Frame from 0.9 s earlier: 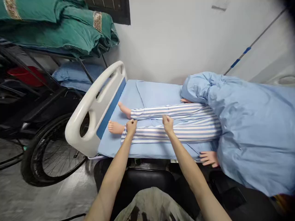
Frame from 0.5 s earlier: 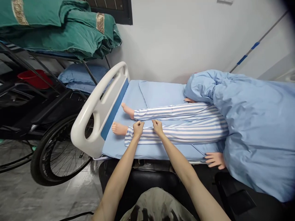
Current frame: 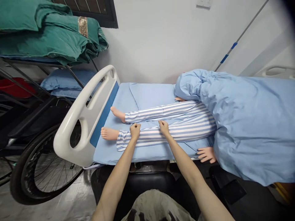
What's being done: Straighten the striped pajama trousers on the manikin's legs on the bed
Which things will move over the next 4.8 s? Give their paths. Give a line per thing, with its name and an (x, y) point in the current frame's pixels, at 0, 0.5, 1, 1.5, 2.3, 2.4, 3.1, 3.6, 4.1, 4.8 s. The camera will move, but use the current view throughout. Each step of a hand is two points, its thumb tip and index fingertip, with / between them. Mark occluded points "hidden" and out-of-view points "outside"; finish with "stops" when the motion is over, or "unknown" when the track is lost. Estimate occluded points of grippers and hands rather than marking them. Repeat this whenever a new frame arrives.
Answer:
left hand: (140, 124)/(137, 127) (155, 123)/(153, 127) (165, 124)/(163, 127) (181, 125)/(180, 128) (189, 126)/(188, 128) (190, 126)/(189, 129) (142, 154)/(141, 159) (125, 159)/(126, 165) (120, 158)/(120, 160) (126, 138)/(127, 136)
right hand: (160, 120)/(163, 125) (174, 119)/(176, 124) (184, 116)/(188, 121) (190, 117)/(193, 122) (207, 115)/(210, 120) (206, 117)/(210, 121) (199, 121)/(201, 124) (167, 125)/(168, 127) (123, 142)/(126, 133) (126, 126)/(127, 122)

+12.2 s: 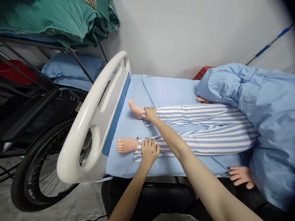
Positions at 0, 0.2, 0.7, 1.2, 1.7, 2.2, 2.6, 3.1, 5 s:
manikin leg in striped pajamas: (185, 144) (185, 144) (183, 146) (189, 152) (273, 181) hidden (270, 178) (192, 156) (210, 160)
left hand: (156, 144)/(155, 140) (156, 144)/(156, 140) (149, 156)/(148, 149) (137, 156)/(137, 156) (169, 175)/(169, 158) unknown
right hand: (142, 119)/(145, 112) (144, 118)/(144, 109) (145, 146)/(145, 140) (144, 154)/(141, 145) (172, 153)/(165, 127) unknown

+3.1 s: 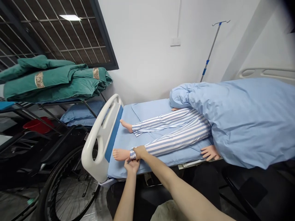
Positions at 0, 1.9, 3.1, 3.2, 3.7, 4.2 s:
manikin leg in striped pajamas: (164, 143) (161, 134) (163, 133) (164, 129) (167, 104) (164, 129)
left hand: (130, 157)/(129, 156) (122, 141)/(125, 139) (123, 142)/(126, 138) (122, 135)/(126, 132) (142, 93)/(145, 89) (126, 135)/(127, 131)
right hand: (136, 159)/(134, 151) (132, 144)/(132, 134) (132, 140)/(133, 132) (133, 133)/(133, 126) (154, 84)/(152, 87) (133, 132)/(132, 124)

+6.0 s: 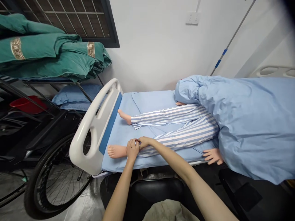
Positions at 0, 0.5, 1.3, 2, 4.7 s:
left hand: (138, 143)/(138, 142) (140, 146)/(140, 146) (134, 123)/(134, 123) (132, 128)/(131, 128) (135, 122)/(133, 122)

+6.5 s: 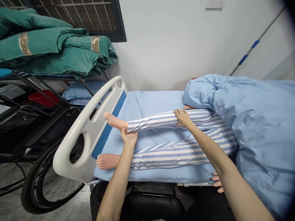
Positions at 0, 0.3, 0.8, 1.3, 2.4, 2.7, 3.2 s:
manikin leg in striped pajamas: (165, 119) (172, 114) (181, 108) (169, 115) (165, 125) stops
left hand: (125, 127)/(128, 125) (133, 131)/(136, 129) (144, 130)/(147, 130) (129, 130)/(131, 129) (130, 136)/(130, 136) (131, 145)/(129, 141) (127, 152)/(125, 153)
right hand: (177, 123)/(174, 111) (183, 116)/(182, 102) (191, 111)/(194, 95) (182, 117)/(181, 104) (173, 127)/(168, 119) (178, 140)/(175, 137) (186, 164)/(177, 146)

